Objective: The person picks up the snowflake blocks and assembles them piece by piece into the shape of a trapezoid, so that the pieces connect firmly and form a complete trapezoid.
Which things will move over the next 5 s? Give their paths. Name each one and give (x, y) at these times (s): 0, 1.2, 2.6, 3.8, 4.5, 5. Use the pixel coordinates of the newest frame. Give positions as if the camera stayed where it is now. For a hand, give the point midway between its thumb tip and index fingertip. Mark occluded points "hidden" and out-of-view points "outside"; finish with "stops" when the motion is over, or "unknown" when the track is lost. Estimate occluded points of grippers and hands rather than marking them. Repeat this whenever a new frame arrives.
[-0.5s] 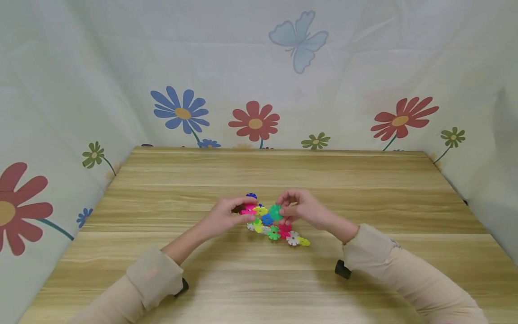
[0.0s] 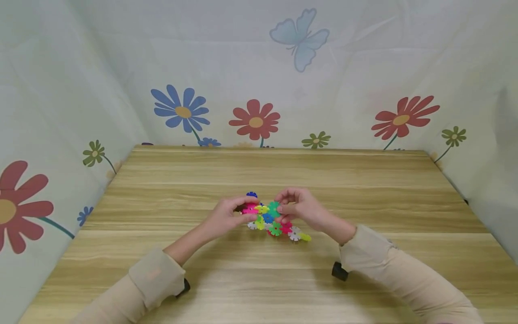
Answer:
multicolored snowflake block chain: (257, 222) (260, 226) (244, 228) (239, 224) (242, 224) (243, 226)
teal snowflake block: (274, 209) (273, 213) (254, 219) (248, 213) (251, 211) (252, 212)
dark blue snowflake block: (259, 208) (259, 208) (259, 208) (266, 208) (272, 200) (267, 209)
left hand: (255, 209) (261, 214) (241, 216) (235, 212) (238, 210) (240, 210)
right hand: (270, 205) (271, 208) (257, 202) (264, 206) (269, 199) (264, 208)

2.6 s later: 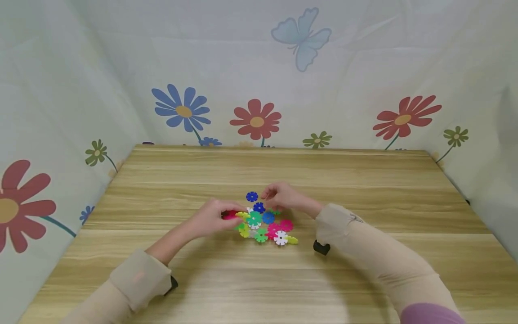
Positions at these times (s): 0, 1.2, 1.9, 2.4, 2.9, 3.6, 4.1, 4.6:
dark blue snowflake block: (259, 207) (267, 208) (273, 200) (268, 209) (267, 209) stops
right hand: (258, 202) (264, 206) (270, 199) (265, 208) (266, 208) (266, 211) stops

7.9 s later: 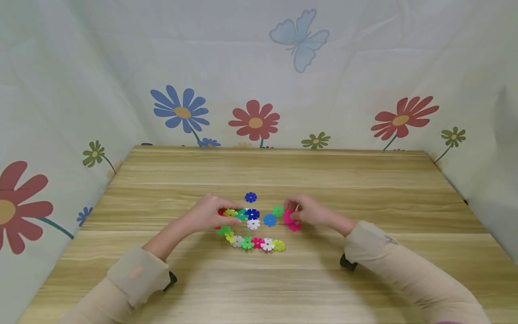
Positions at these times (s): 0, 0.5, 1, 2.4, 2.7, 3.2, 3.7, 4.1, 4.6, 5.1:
multicolored snowflake block chain: (230, 234) (232, 234) (235, 233) (240, 232) (241, 232) (246, 228) (236, 224) (221, 221) (215, 221) (215, 221)
teal snowflake block: (241, 215) (244, 215) (246, 213) (251, 216) (252, 216) (247, 216) (235, 215) (221, 211) (212, 209) (213, 208)
dark blue snowflake block: (253, 214) (255, 213) (257, 212) (261, 215) (262, 214) (258, 213) (246, 212) (230, 210) (222, 208) (222, 208)
pink snowflake block: (289, 216) (280, 207) (273, 210) (272, 214) (272, 213) (269, 212) (257, 214) (241, 213) (232, 211) (233, 211)
left hand: (239, 216) (242, 216) (244, 215) (247, 217) (249, 215) (252, 214) (242, 214) (226, 211) (218, 209) (218, 209)
right hand: (282, 213) (276, 206) (268, 207) (266, 209) (268, 208) (265, 207) (262, 208) (259, 207) (250, 217) (248, 220)

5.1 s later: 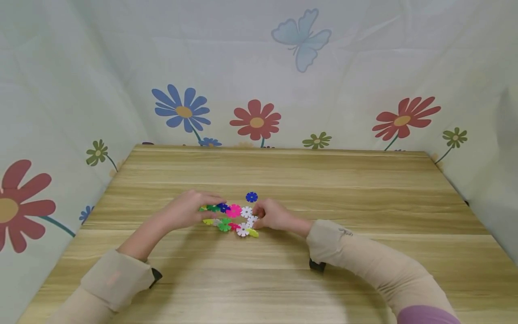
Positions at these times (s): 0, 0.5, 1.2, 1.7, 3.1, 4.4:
multicolored snowflake block chain: (216, 221) (217, 221) (222, 224) (226, 223) (232, 229) (224, 234)
teal snowflake block: (214, 208) (215, 207) (223, 211) (228, 211) (234, 213) hidden
dark blue snowflake block: (223, 208) (225, 206) (234, 208) (238, 208) (243, 211) (230, 217)
pink snowflake block: (234, 211) (237, 208) (245, 208) (250, 208) (253, 212) (242, 219)
white snowflake block: (253, 221) (259, 220) (271, 205) (272, 201) (265, 211) (254, 219)
left hand: (219, 208) (221, 208) (229, 211) (234, 211) (236, 213) (241, 220)
right hand: (249, 220) (257, 220) (270, 204) (269, 200) (263, 213) (257, 218)

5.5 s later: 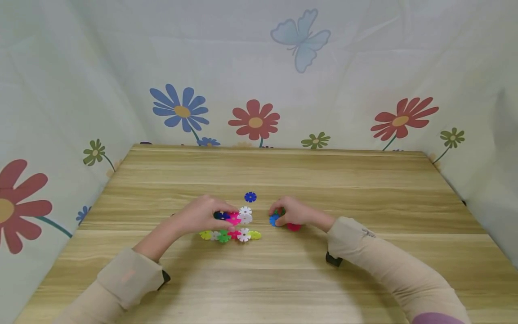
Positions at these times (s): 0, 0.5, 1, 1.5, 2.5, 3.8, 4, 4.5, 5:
multicolored snowflake block chain: (215, 233) (216, 233) (216, 232) (218, 232) (224, 231) (230, 230) stops
dark blue snowflake block: (221, 215) (221, 215) (222, 214) (225, 213) (231, 213) stops
pink snowflake block: (234, 218) (234, 218) (234, 217) (237, 215) (243, 213) stops
white snowflake block: (246, 219) (246, 219) (247, 217) (249, 215) (254, 212) (255, 210) stops
light blue snowflake block: (274, 220) (276, 220) (280, 216) (274, 208) (266, 209) stops
right hand: (267, 219) (268, 219) (272, 212) (269, 204) (261, 205) (261, 205) (262, 204) (263, 203) (275, 203)

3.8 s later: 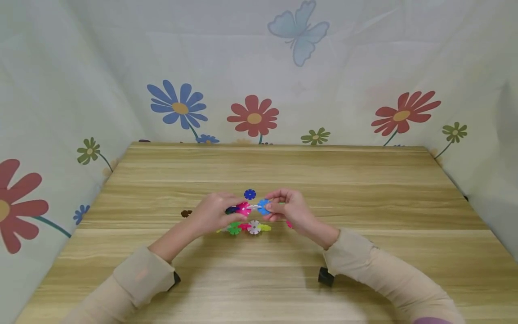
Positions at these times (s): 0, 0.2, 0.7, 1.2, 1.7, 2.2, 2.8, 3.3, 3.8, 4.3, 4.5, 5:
pink snowflake block: (291, 224) (291, 224) (291, 224) (291, 224) (291, 224) (293, 222) (295, 221) (299, 213) (301, 196) (297, 190) (291, 194) (279, 202)
right hand: (260, 202) (261, 201) (262, 200) (274, 200) (286, 216) (286, 220) (289, 219) (294, 210) (297, 193) (292, 188) (287, 191) (276, 200)

